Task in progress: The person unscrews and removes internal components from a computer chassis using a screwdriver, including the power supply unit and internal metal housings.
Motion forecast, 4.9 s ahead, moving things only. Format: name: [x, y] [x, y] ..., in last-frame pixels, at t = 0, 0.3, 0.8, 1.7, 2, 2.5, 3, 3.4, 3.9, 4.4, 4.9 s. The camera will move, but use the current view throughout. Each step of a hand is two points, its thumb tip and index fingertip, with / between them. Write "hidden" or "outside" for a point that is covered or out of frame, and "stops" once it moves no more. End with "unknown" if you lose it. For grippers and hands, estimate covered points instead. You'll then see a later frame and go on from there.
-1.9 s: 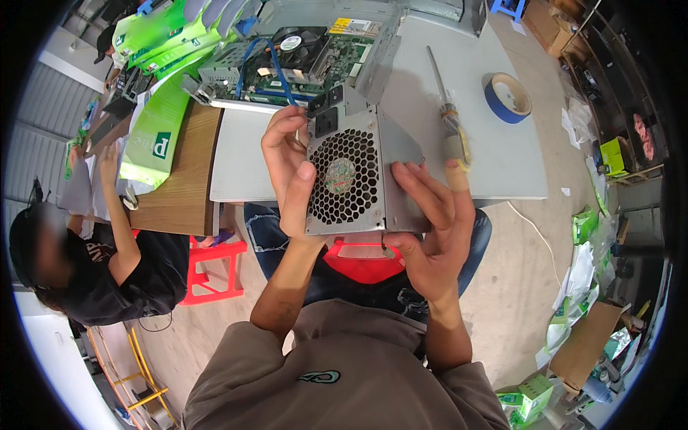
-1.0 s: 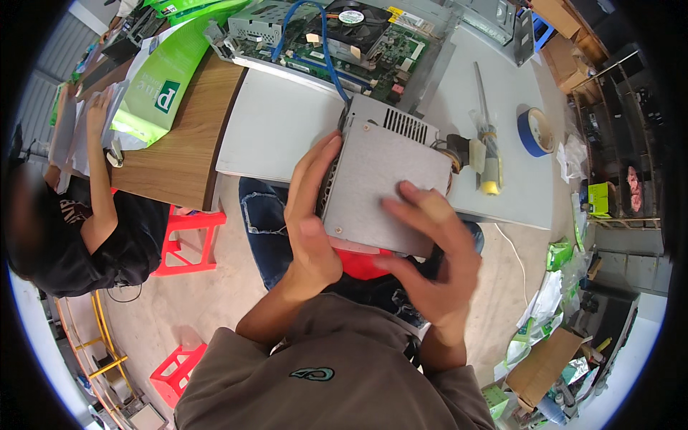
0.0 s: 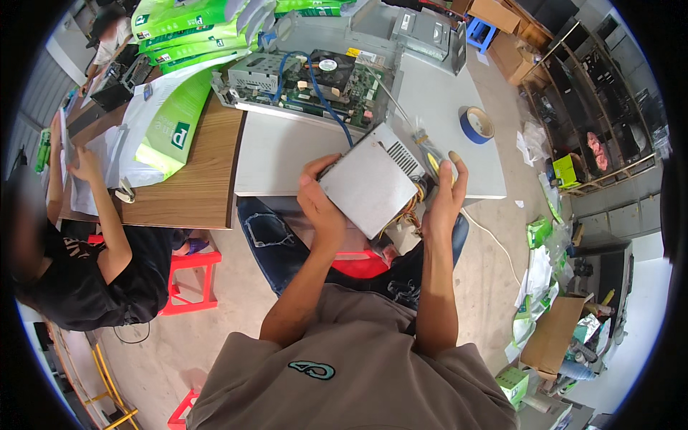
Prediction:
gray power supply unit with colored wires: [374, 183] [392, 179] [414, 153] [411, 141] stops
gray metal power supply cover: [369, 188] [390, 181] [415, 151] [410, 136] stops
long screwdriver with yellow-capped handle: [423, 143] [434, 147] [452, 146] [532, 126] [463, 63] [462, 61] [421, 22] [413, 27] [421, 30] [424, 24] [423, 31]
left hand: [306, 176]/[336, 161] [329, 153]/[356, 152] [371, 114]/[379, 109] [382, 141]/[375, 111] [385, 140]/[382, 114] [387, 139]/[386, 118] [383, 116]/[398, 103] [376, 113]/[387, 114] [385, 116]/[384, 111] [388, 105]/[389, 100] [389, 98]/[389, 94]
right hand: [448, 164]/[447, 154] [459, 172]/[458, 162] [473, 171]/[479, 165] [589, 127]/[587, 112] [518, 42]/[524, 30] [518, 44]/[514, 23] [453, 12]/outside [413, 22]/outside [440, 19]/[443, 0] [433, 7]/outside [444, 28]/outside

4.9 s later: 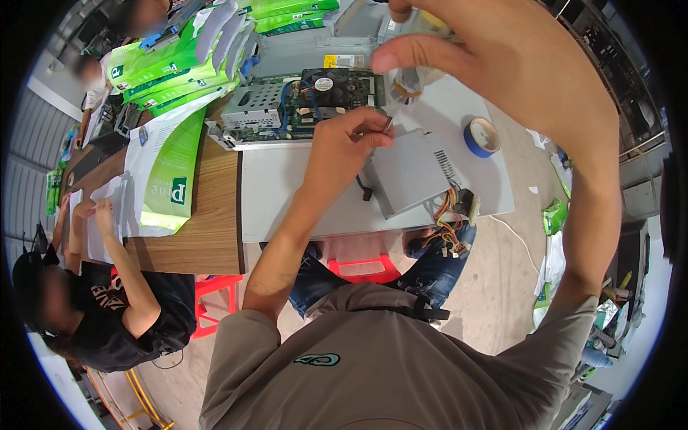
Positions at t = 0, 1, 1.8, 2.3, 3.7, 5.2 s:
long screwdriver with yellow-capped handle: [406, 84] [403, 79] [548, 83] [588, 170] [482, 84] [467, 78]
left hand: [382, 136]/[382, 131] [385, 142]/[388, 130] [381, 143]/[392, 136] [480, 127]/[480, 128] [423, 135]/[432, 133] [434, 127]/[432, 121]
right hand: [433, 75]/[410, 23] [415, 51]/[412, 17] [580, 62]/[572, 31] [605, 166]/[612, 148] [505, 71]/[507, 53] [490, 48]/[486, 7]

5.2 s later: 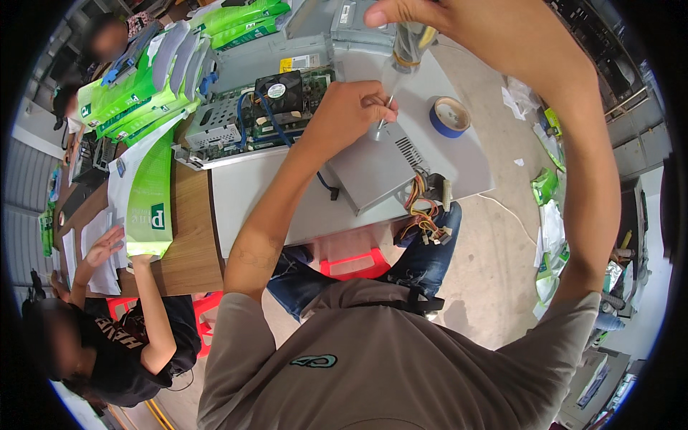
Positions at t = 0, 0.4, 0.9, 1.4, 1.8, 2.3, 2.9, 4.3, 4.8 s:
long screwdriver with yellow-capped handle: [405, 58] [420, 56] [420, 57] [420, 64] [421, 63] [426, 62] [427, 60] [435, 70] [450, 62]
left hand: [391, 116]/[388, 109] [399, 117]/[406, 114] [388, 113]/[391, 108] [403, 122]/[399, 111] [394, 123]/[387, 113] [390, 129]/[391, 114] [374, 126]/[383, 119] [374, 127]/[378, 120] [379, 120]/[386, 114]
right hand: [423, 21]/outside [419, 31]/outside [412, 16]/outside [416, 43]/[401, 12] [401, 24]/outside [426, 47]/[406, 9] [452, 29]/[431, 6] [429, 45]/[436, 8] [467, 27]/[475, 6]

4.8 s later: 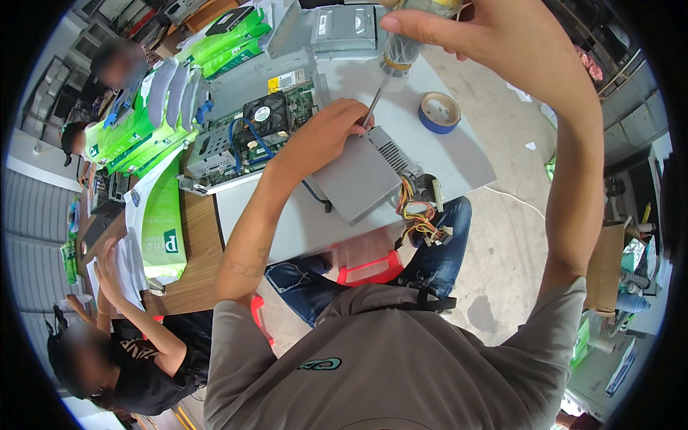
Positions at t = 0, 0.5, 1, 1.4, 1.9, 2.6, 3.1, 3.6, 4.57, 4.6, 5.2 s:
gray power supply unit with colored wires: [361, 175] [361, 175] [361, 175] [371, 169] [361, 196] [332, 172] [333, 168] [317, 146] [336, 174] stops
gray metal power supply cover: [357, 177] [357, 177] [357, 177] [368, 174] [351, 199] [358, 190] [359, 177] [351, 146] [370, 125] [372, 120] [381, 34]
long screwdriver with yellow-capped handle: [397, 62] [506, 44] [503, 172] [432, 168] [419, 160] [401, 175] stops
left hand: [360, 129]/[366, 122] [417, 101]/[426, 96] [422, 137]/[417, 106] [367, 205]/[348, 131] [341, 241]/[343, 154] [308, 158]/[315, 163] [305, 156]/[317, 164] [287, 131]/[307, 142] [335, 165]/[297, 114] [338, 158]/[300, 110] [341, 140]/[327, 118]
right hand: [401, 20]/outside [526, 28]/[528, 11] [534, 173]/[535, 169] [440, 189]/[447, 170] [425, 193]/[430, 167] [374, 202]/[380, 165] [359, 206]/[370, 160] [349, 187]/[360, 133] [453, 69]/[407, 24] [456, 67]/[410, 24] [448, 9]/outside

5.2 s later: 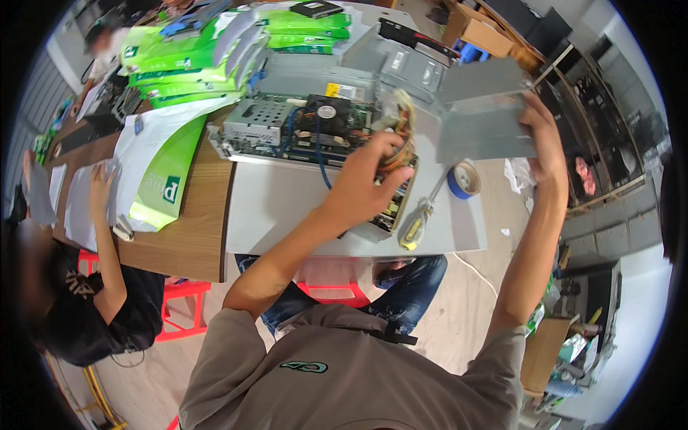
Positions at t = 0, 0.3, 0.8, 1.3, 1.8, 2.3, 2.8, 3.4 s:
gray metal power supply cover: [484, 113] [474, 114] [414, 121] stops
left hand: [404, 171]/[401, 148] [407, 208]/[406, 170] [299, 212]/[300, 195] [341, 199]/[341, 195] [339, 198]/[339, 197] [342, 197]/[342, 198] [341, 195]/[341, 197] [341, 206]/[341, 203]
right hand: [521, 112]/[513, 91] [507, 124]/[504, 107] [444, 145]/[450, 134] [455, 198]/[454, 189] [439, 202]/[442, 190] [443, 209]/[446, 194] [442, 205]/[443, 199] [443, 213]/[447, 204]

